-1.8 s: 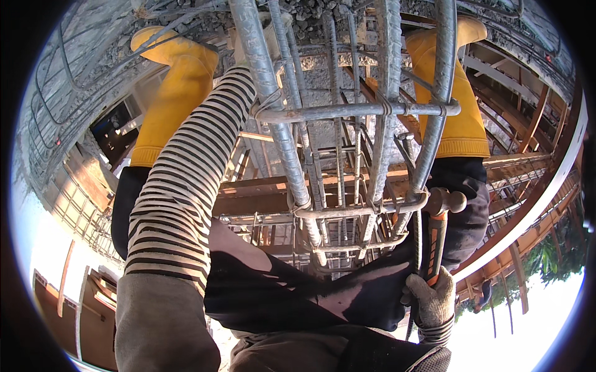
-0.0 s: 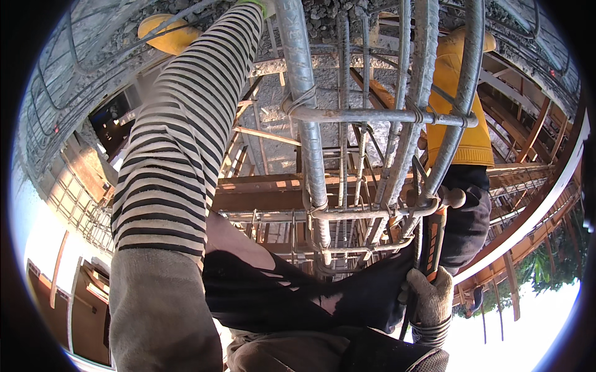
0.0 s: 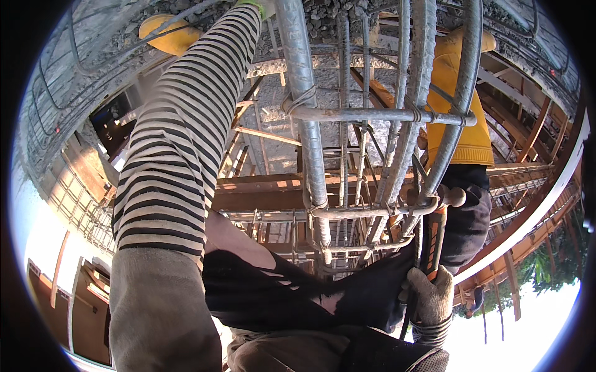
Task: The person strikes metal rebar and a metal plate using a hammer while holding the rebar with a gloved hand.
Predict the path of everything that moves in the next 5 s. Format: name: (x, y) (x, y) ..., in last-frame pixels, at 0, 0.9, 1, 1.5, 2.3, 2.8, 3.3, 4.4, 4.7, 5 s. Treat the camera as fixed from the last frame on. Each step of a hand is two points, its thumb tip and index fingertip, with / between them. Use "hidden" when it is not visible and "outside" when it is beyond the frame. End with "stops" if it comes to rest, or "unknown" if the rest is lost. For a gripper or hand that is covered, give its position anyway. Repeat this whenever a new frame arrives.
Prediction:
ball-peen hammer with orange and black handle: (436, 229) (440, 226) (444, 230) (396, 298) (455, 256) (454, 241) (458, 243) (461, 306) (453, 327) (460, 351)
steel rebar chisel: (417, 251) (422, 245) (428, 236) (351, 330) hidden hidden (315, 116) (421, 161) (442, 159) (450, 159)
left hand: outside (286, 48)/(290, 49) (284, 62)/(289, 65) (358, 362)/(372, 325) unknown
right hand: (414, 271)/(414, 276) (416, 271)/(416, 271) (418, 273)/(418, 272) (375, 327)/(397, 318) (417, 278)/(420, 274) (424, 267)/(425, 261) (424, 271)/(426, 268) (409, 316)/(413, 307) (407, 331)/(409, 315) (410, 348)/(414, 326)

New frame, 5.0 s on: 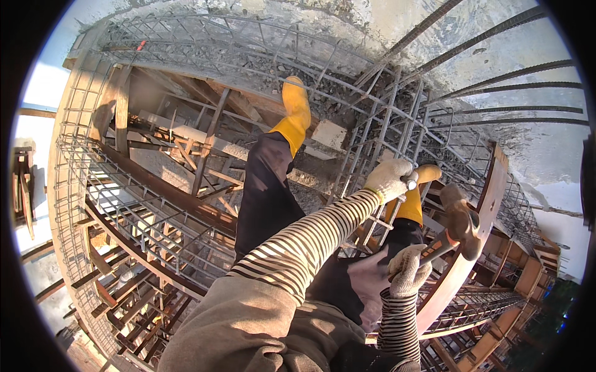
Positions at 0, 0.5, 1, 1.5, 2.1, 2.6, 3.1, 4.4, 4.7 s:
ball-peen hammer with orange and black handle: (444, 244) (461, 248) (421, 211) (468, 246) (461, 240) (424, 212) (464, 252) (453, 248) (411, 266)
steel rebar chisel: (408, 181) (409, 180) (401, 175) (408, 180) (407, 178) (401, 173) (405, 182) (396, 178) (352, 178)
left hand: (412, 177)/(408, 180) (409, 179)/(405, 182) (408, 172)/(397, 174) (409, 172)/(401, 176) (406, 171)/(399, 173) (409, 169)/(396, 173) (411, 178)/(401, 179) (412, 167)/(396, 174) (388, 161)/(380, 170)
right hand: (414, 252)/(408, 254) (438, 267)/(423, 266) (414, 244)/(402, 250) (441, 255)/(420, 257) (440, 258)/(420, 258) (416, 237)/(405, 246) (441, 267)/(417, 263) (441, 267)/(417, 265) (404, 281)/(384, 288)

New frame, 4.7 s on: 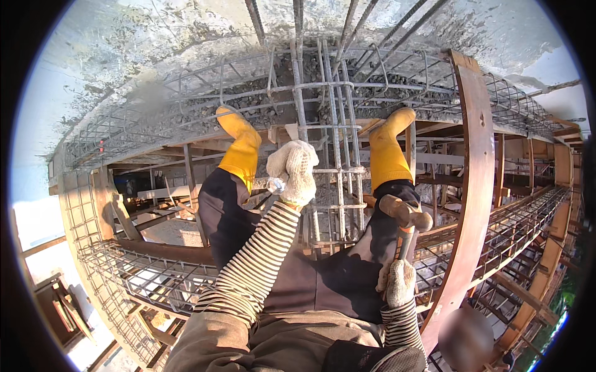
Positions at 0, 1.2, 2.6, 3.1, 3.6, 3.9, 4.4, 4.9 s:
ball-peen hammer with orange and black handle: (406, 237) (385, 224) (353, 214) (420, 218) (409, 205) stops
steel rebar chisel: (276, 186) (345, 182) hidden (219, 155) (260, 139) (204, 127) (281, 103) (259, 58)
left hand: (302, 150)/(307, 160) (349, 162)/(344, 159) (333, 164)/(332, 160) (226, 142)/(273, 154) (124, 272)/(187, 244) (32, 241)/(53, 198) (304, 79)/(310, 91) (246, 47)/(282, 61)
right hand: (400, 259)/(386, 270) (369, 244)/(376, 245) (352, 242)/(359, 245) (409, 243)/(401, 257) (405, 229)/(397, 246) (399, 225)/(393, 242) stops

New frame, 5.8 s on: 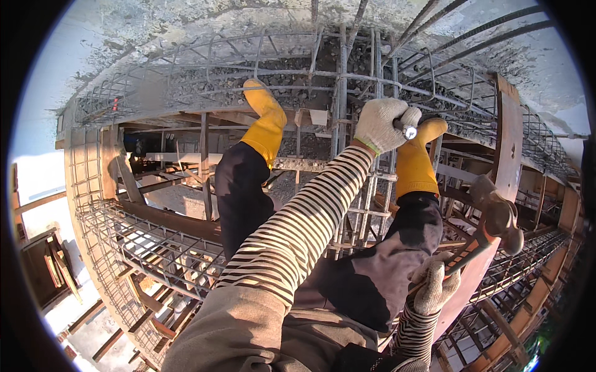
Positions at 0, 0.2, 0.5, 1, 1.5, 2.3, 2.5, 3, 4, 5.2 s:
ball-peen hammer with orange and black handle: (477, 242) hidden (452, 169) (440, 168) (492, 243) (533, 255) (474, 239) (423, 177) (431, 219) (404, 125)
steel rebar chisel: (406, 130) (411, 124) (419, 125) (418, 114) (422, 116) (412, 121) (412, 124) (396, 125) (334, 121) hidden
left hand: (415, 118)/(402, 119) (416, 113)/(400, 115) (427, 122)/(407, 115) (422, 118)/(405, 111) (427, 126)/(410, 115) (413, 111)/(399, 115) (414, 111)/(399, 116) (411, 112)/(395, 118) (354, 99)/(351, 112) (410, 93)/(397, 92)
right hand: (440, 261)/(435, 262) (530, 339)/(506, 333) (416, 202)/(415, 214) (404, 201)/(406, 219) (438, 212)/(432, 232) (474, 250)/(461, 261) (421, 213)/(418, 230) (391, 205)/(394, 212) (411, 241)/(408, 256) (414, 179)/(399, 190)

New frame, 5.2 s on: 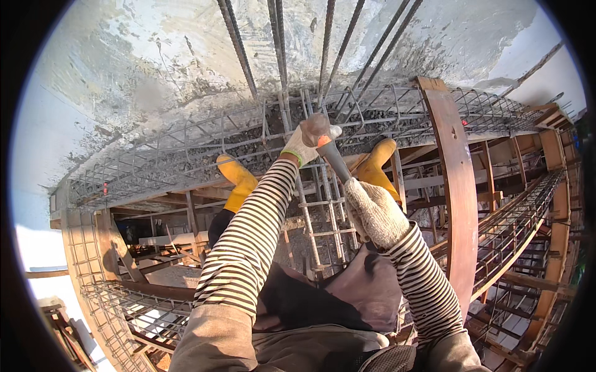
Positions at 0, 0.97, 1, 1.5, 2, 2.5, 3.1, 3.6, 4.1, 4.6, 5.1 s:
ball-peen hammer with orange and black handle: (329, 152) (365, 174) (373, 181) (408, 207) (344, 138) (362, 161) (409, 196) (404, 199) (417, 187) (488, 206) (467, 156)
steel rebar chisel: hidden (283, 143) (283, 140) (299, 141) (296, 136) (283, 141) (282, 134) (298, 109) (294, 131) (316, 131) (299, 133)
left hand: (338, 127)/(331, 130) (303, 129)/(300, 141) (302, 126)/(300, 138) (319, 126)/(313, 141) (316, 133)/(311, 141) (307, 132)/(301, 144) (307, 124)/(301, 140) (320, 101)/(318, 106) (317, 122)/(314, 125) (333, 132)/(324, 136) (319, 131)/(308, 140)
right hand: (347, 185)/(344, 199) (371, 203)/(365, 223) (377, 211)/(370, 228) (407, 236)/(389, 247) (363, 177)/(353, 201) (368, 194)/(363, 215) (408, 228)/(391, 238) (406, 231)/(388, 244) (394, 228)/(385, 235) (430, 228)/(394, 208) (410, 191)/(372, 194)

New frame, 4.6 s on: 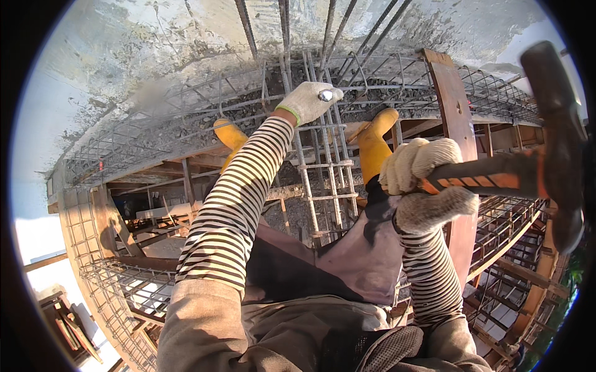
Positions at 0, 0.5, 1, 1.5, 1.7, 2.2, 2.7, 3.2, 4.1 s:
ball-peen hammer with orange and black handle: (503, 175) (481, 124) (477, 127) (442, 116) (350, 102) (377, 113) (411, 194) (412, 198) (380, 235)
steel rebar chisel: (325, 95) (307, 96) (316, 93) (317, 93) (311, 93) (294, 92) (276, 102) (308, 168) (325, 166)
left hand: (342, 96)/(333, 100) (328, 95)/(315, 104) (335, 94)/(322, 101) (333, 95)/(323, 101) (336, 96)/(332, 96) (315, 84)/(306, 98) (290, 82)/(300, 96) (326, 149)/(318, 145) (335, 148)/(326, 148)
right hand: (445, 190)/(407, 170) (424, 152)/(384, 153) (451, 156)/(400, 137) (412, 149)/(388, 137) (367, 131)/(356, 160) (387, 140)/(375, 167) (409, 216)/(401, 233) (404, 221)/(398, 235) (370, 252)/(363, 250)

